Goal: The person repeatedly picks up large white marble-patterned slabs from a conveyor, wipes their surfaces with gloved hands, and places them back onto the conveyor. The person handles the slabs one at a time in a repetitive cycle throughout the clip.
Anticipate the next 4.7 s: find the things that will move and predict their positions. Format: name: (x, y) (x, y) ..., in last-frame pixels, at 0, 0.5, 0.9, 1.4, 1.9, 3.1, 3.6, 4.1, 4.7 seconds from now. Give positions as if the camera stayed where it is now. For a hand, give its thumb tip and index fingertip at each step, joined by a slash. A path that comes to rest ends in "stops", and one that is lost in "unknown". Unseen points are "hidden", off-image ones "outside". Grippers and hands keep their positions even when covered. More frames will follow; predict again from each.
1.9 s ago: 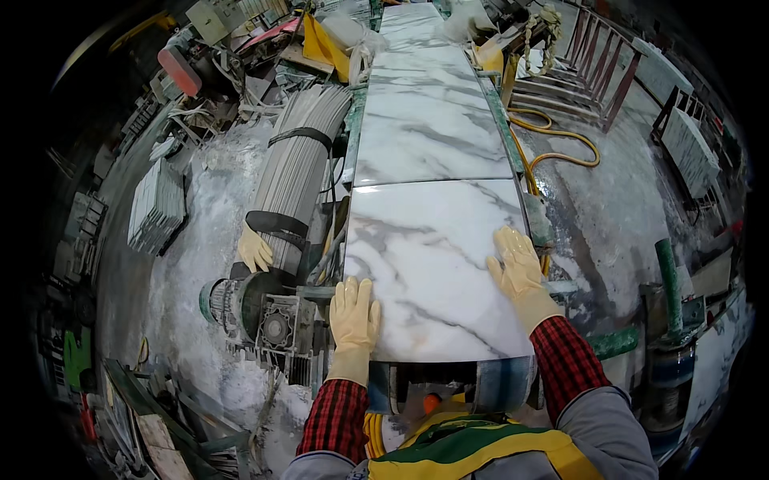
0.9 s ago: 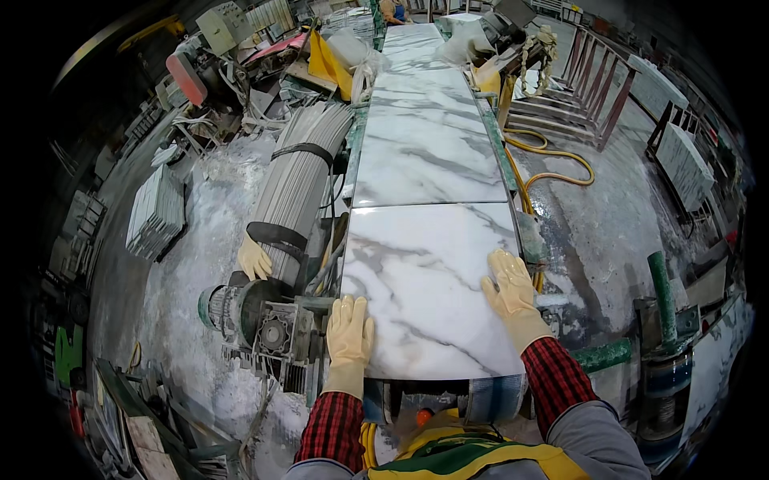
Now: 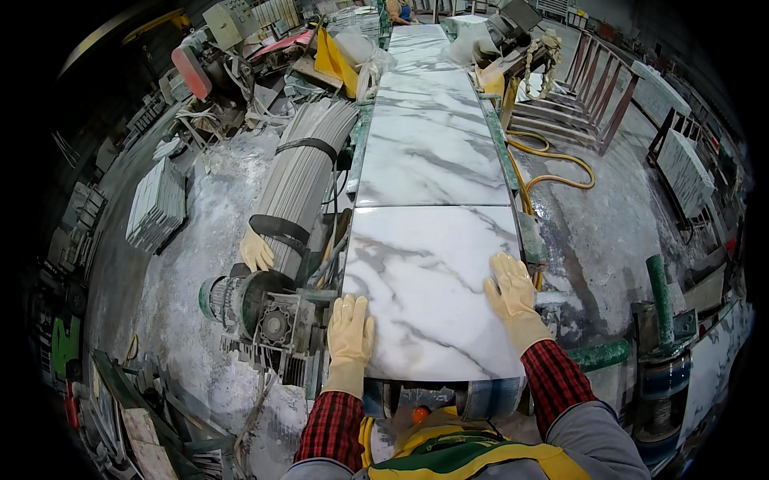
white marble slab with thin grey veins: (435, 290) (435, 294) (436, 297) (436, 300) (433, 304) (431, 312) (429, 321) (434, 324) (439, 326)
left hand: (371, 320)/(362, 299) (370, 324)/(362, 303) (370, 327)/(361, 305) (369, 329)/(361, 309) (368, 333)/(360, 312) (365, 340)/(356, 320) (360, 401)/(361, 380) (356, 396)/(358, 378) (365, 353)/(365, 333)
right hand: (489, 282)/(495, 260) (489, 286)/(495, 263) (490, 289)/(495, 267) (491, 292)/(496, 269) (491, 296)/(497, 273) (492, 305)/(502, 281) (509, 386)/(524, 366) (510, 415)/(526, 394) (467, 391)/(453, 388)

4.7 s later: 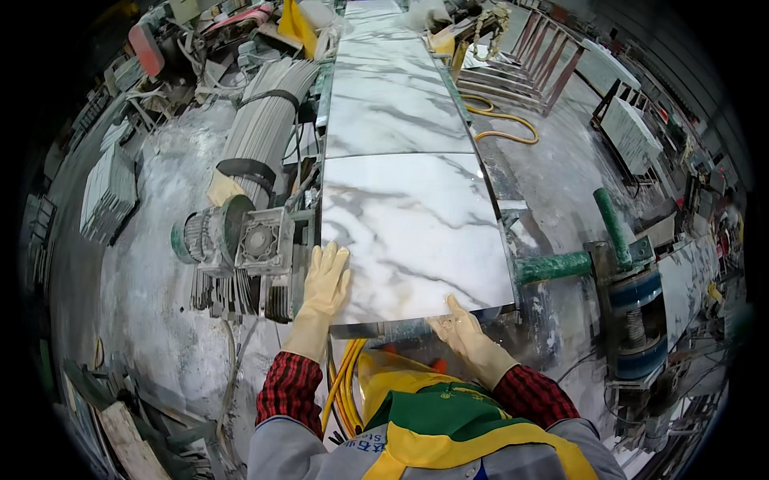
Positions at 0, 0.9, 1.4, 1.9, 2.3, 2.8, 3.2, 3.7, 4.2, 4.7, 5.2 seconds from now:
white marble slab with thin grey veins: (413, 234) (412, 272) (420, 270) (428, 272) (501, 261) (620, 311) (614, 337) (622, 329) (630, 322) stops
left hand: (345, 273)/(343, 250) (342, 285)/(344, 257) (346, 200)/(348, 178) (373, 188)/(353, 177) (430, 169)/(407, 177) (564, 255)/(554, 268) (589, 274)/(571, 278) (608, 273)/(595, 279) (617, 272)/(605, 278) (625, 269)/(613, 274) (621, 269)/(610, 273)
right hand: (450, 296)/(434, 301) (437, 374)/(441, 364) (441, 370)/(431, 375) (426, 345)/(410, 353) (511, 345)/(499, 345) (633, 362)/(644, 348) (614, 384)/(636, 371) (621, 379)/(633, 374) (621, 382)/(612, 384) (622, 379)/(607, 386) (627, 376)/(615, 383)

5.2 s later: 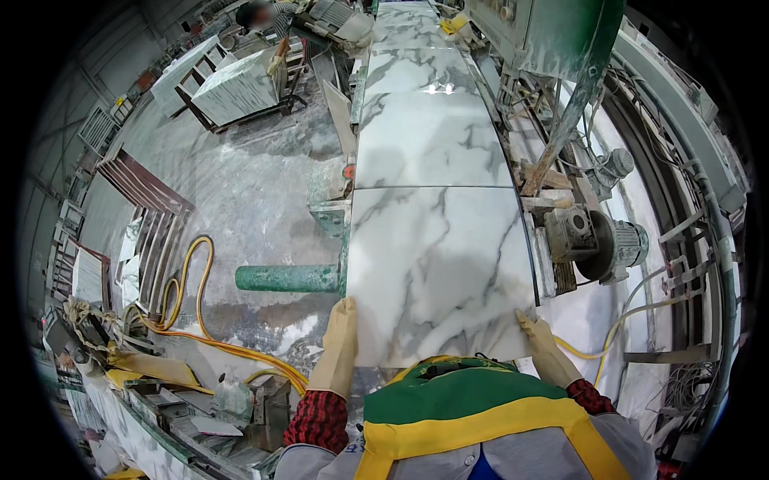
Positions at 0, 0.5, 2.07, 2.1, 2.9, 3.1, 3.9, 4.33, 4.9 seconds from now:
white marble slab with thin grey veins: (441, 275) (439, 268) (438, 243) (437, 241) (432, 233) (433, 233) (433, 234) (438, 228) (438, 226)
left hand: (349, 299)/(354, 304) (350, 292)/(351, 295) (398, 263)/(391, 237) (398, 263)/(391, 237) (395, 255)/(390, 230) (396, 252)/(391, 227) (386, 293)/(379, 270) (371, 325)/(363, 305) (352, 311)/(340, 297)
right hand: (517, 313)/(518, 318) (517, 308)/(515, 310) (474, 252)/(486, 221) (474, 248)/(486, 217) (471, 223)/(483, 195) (472, 221)/(483, 193) (472, 202)/(479, 179) (445, 224)/(449, 206) (364, 315)/(353, 301)

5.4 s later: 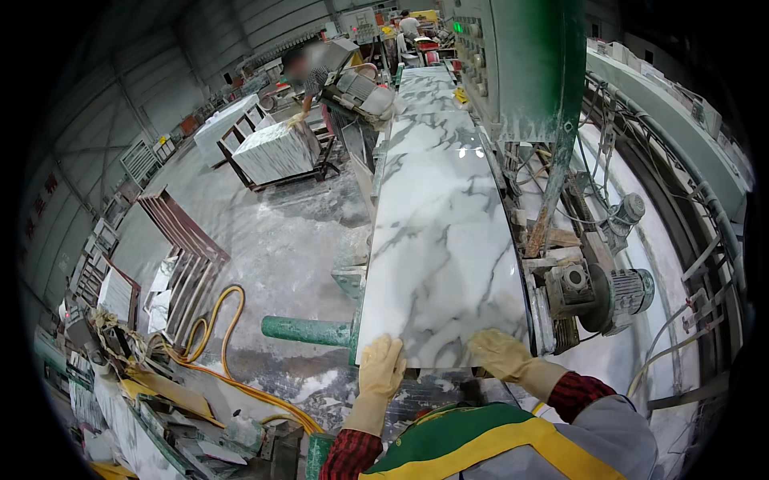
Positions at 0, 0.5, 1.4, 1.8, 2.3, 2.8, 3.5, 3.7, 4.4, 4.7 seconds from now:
white marble slab with thin grey veins: (445, 286) (434, 288) (422, 283) (436, 279) (441, 271) (406, 284) (419, 286) (411, 291) (421, 291) (421, 291)
white marble slab with broad grey bands: (150, 455) (150, 455) (150, 455) (150, 455) (150, 455) (150, 455) outside outside outside outside
left hand: (405, 361)/(399, 341) (402, 370)/(397, 352) (391, 455)/(390, 458) (391, 447)/(387, 452) (327, 474)/(327, 477) outside outside outside outside outside
right hand: (483, 360)/(473, 344) (497, 356)/(491, 336) (408, 346)/(398, 325) (407, 343)/(400, 322) (406, 340)/(400, 322) (412, 328)/(402, 310) (459, 327)/(449, 309) (474, 339)/(467, 317) (494, 442)/(497, 431) (500, 473)/(498, 468)

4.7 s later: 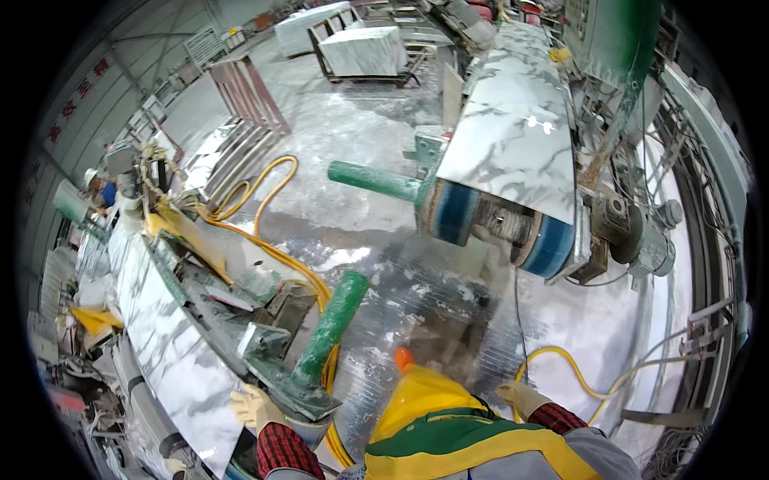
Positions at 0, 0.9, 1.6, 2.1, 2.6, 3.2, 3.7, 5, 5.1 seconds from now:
white marble slab with broad grey bands: (199, 394) (145, 474) (143, 449) (136, 441) (139, 443) (138, 445) (139, 447) (151, 452) (152, 452)
left hand: (248, 394)/(238, 392) (232, 440)/(204, 432) (207, 427)/(199, 420) (207, 428)/(199, 421) (209, 428)/(201, 422) (211, 430)/(202, 423) (211, 432)/(204, 424) (218, 437)/(205, 428) (219, 437)/(206, 428)
right hand: (494, 393)/(492, 389) (354, 429)/(352, 420) (260, 404)/(246, 386) (250, 403)/(236, 385) (248, 402)/(236, 386) (247, 403)/(236, 388) (250, 403)/(238, 390) (253, 408)/(241, 399) (252, 409)/(240, 399)

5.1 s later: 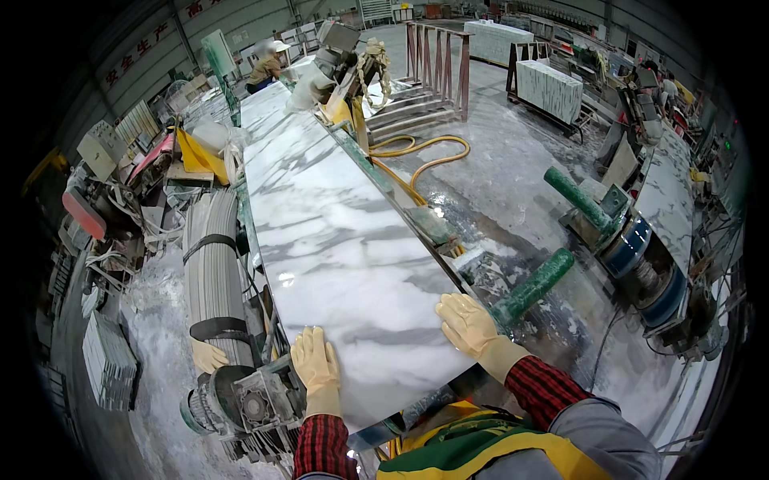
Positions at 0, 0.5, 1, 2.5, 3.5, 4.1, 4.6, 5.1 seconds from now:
white marble slab with broad grey bands: (370, 320) (371, 325) (372, 327) (381, 336) (395, 344) (394, 355) (393, 353) (391, 348)
left hand: (327, 346)/(317, 329) (330, 348)/(318, 331) (332, 350)/(320, 335) (339, 357)/(327, 342) (364, 412)/(350, 394) (365, 430)/(354, 411) (344, 351)/(333, 326) (316, 292)/(304, 285)
right hand: (447, 325)/(442, 309) (448, 327)/(443, 311) (452, 328)/(448, 315) (484, 363)/(478, 349) (456, 384)/(448, 386) (439, 389)/(436, 390) (456, 404)/(452, 405) (444, 404)/(447, 406)

